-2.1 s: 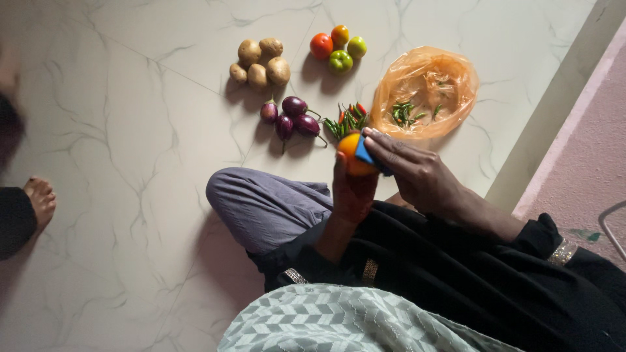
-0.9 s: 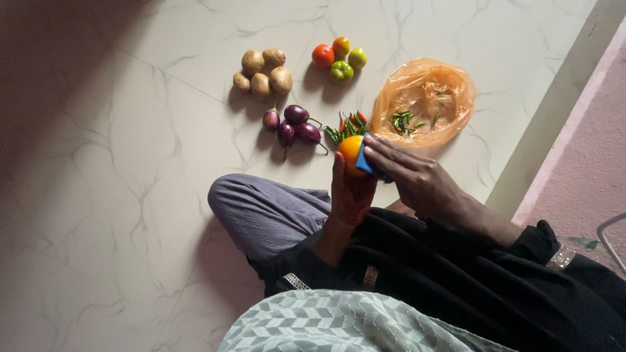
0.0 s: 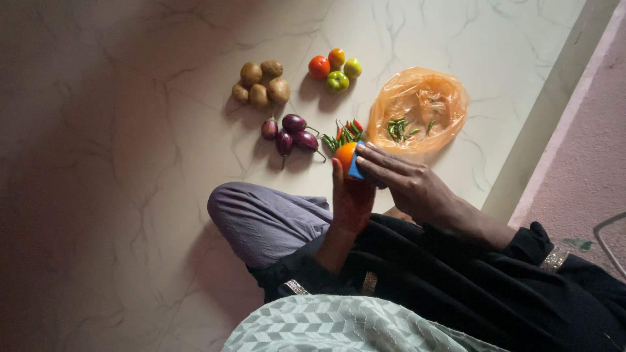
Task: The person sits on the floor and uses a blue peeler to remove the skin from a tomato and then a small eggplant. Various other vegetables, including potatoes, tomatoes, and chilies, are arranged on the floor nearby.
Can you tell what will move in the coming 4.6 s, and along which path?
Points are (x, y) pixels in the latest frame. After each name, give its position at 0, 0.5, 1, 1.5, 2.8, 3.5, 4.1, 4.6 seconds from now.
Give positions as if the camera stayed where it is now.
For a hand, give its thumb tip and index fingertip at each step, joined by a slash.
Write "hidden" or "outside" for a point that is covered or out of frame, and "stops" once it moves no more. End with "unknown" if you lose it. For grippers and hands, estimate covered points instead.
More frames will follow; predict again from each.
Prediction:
orange tomato: (351, 160) (356, 167) (363, 175) (367, 179) (366, 176) (352, 164) (360, 171) (367, 182)
left hand: (331, 160)/(360, 146) (341, 163)/(356, 149) (347, 167)/(361, 154) (374, 187)/(360, 162) (342, 169)/(365, 152) (334, 168)/(361, 151) (341, 170)/(365, 150) (344, 169)/(362, 156)

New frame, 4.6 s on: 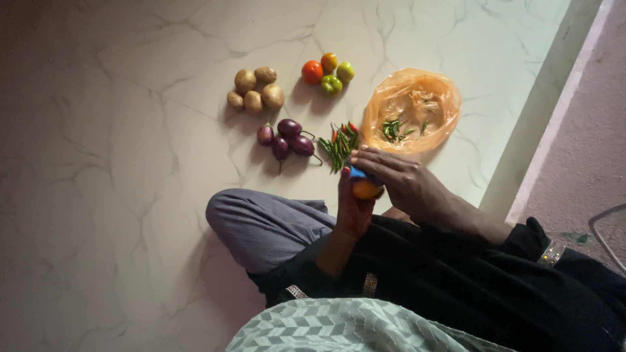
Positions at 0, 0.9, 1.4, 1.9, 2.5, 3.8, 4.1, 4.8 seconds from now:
orange tomato: (366, 184) (348, 166) (354, 170) (356, 170) (348, 160) (348, 160) (359, 169) (345, 161)
blue peeler: (360, 171) (354, 168) (357, 160) (359, 158) (357, 164) (363, 163) (364, 161) (357, 164)
left hand: (342, 171)/(360, 158) (325, 168)/(356, 155) (339, 176)/(355, 152) (338, 173)/(361, 155) (333, 165)/(350, 151) (328, 165)/(352, 151) (338, 170)/(354, 152) (329, 167)/(350, 153)
right hand: (390, 178)/(356, 160) (384, 192)/(350, 180) (386, 177)/(354, 160) (390, 179)/(362, 151) (390, 178)/(357, 164) (394, 176)/(363, 159) (395, 173)/(364, 154) (385, 184)/(357, 167)

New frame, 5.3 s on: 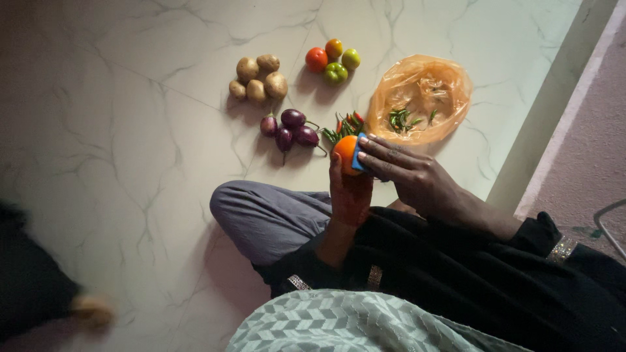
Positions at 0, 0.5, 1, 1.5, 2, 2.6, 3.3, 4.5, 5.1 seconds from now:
orange tomato: (350, 154) (351, 153) (352, 154) (350, 127) (315, 80) (310, 80) (305, 93) stops
blue peeler: (361, 154) (359, 156) (361, 152) (399, 124) (464, 101) (486, 96) (501, 77) (363, 186) (348, 186)
left hand: (333, 157)/(350, 142) (335, 158)/(356, 145) (334, 157)/(358, 144) (356, 125)/(347, 111) (336, 84)/(313, 61) (335, 86)/(314, 50) (449, 109)/(456, 105) (371, 191)/(365, 167) (356, 189)/(350, 168)
right hand: (399, 172)/(364, 154) (394, 175)/(358, 160) (392, 167)/(359, 155) (424, 125)/(397, 119) (480, 107)/(464, 93) (502, 104)/(491, 88) (518, 88)/(509, 67) (394, 201)/(366, 183) (383, 200)/(351, 180)

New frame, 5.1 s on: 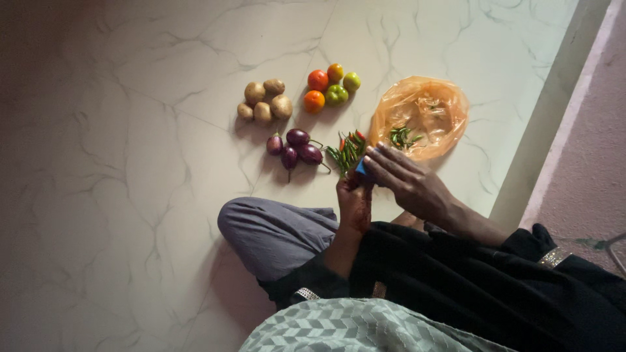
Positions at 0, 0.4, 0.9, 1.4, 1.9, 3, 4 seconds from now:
small green chili: hidden hidden hidden hidden hidden (361, 158) (363, 175)
left hand: (370, 174)/(365, 155) (374, 179)/(370, 161) (372, 177)/(370, 162) (373, 179)/(372, 159) (377, 176)/(380, 165) (369, 177)/(367, 158) (377, 176)/(374, 161)

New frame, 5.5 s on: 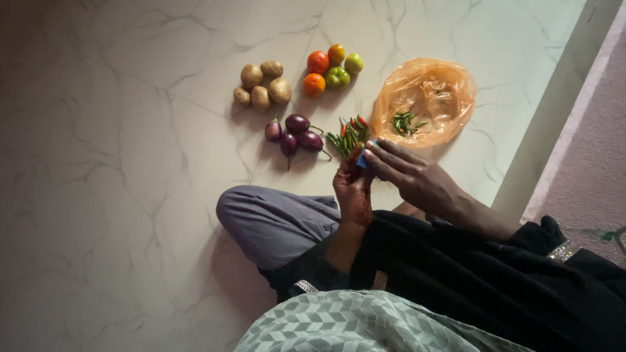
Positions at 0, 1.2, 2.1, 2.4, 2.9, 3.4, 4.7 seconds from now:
blue peeler: (365, 155) (368, 160) (369, 149) (375, 147) stops
left hand: (369, 164)/(362, 147) (374, 169)/(369, 146) (369, 165)/(368, 150) (383, 169)/(384, 158) (377, 168)/(375, 155) (386, 175)/(381, 159) (379, 170)/(377, 154)

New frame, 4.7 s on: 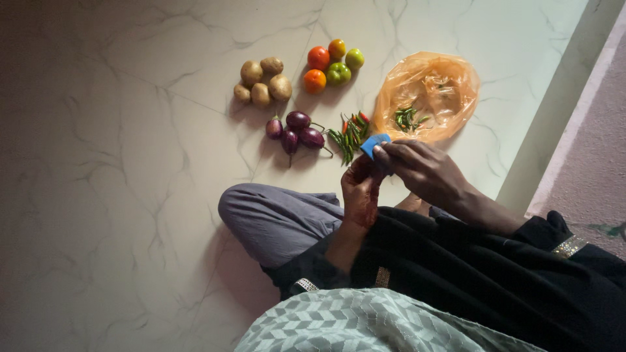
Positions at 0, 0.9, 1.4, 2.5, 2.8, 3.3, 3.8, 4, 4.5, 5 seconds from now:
left hand: (379, 167)/(377, 151) (386, 170)/(382, 154) (386, 168)/(387, 156) (370, 168)/(362, 145) (373, 166)/(369, 147) (376, 168)/(371, 148) (378, 167)/(378, 154) (374, 166)/(371, 150) (369, 167)/(362, 148) (370, 168)/(365, 148)
right hand: (393, 169)/(375, 148) (391, 167)/(375, 149) (394, 167)/(376, 150) (384, 180)/(370, 159) (388, 172)/(373, 153) (388, 171)/(372, 157) (394, 169)/(374, 151) (389, 175)/(369, 159) stops

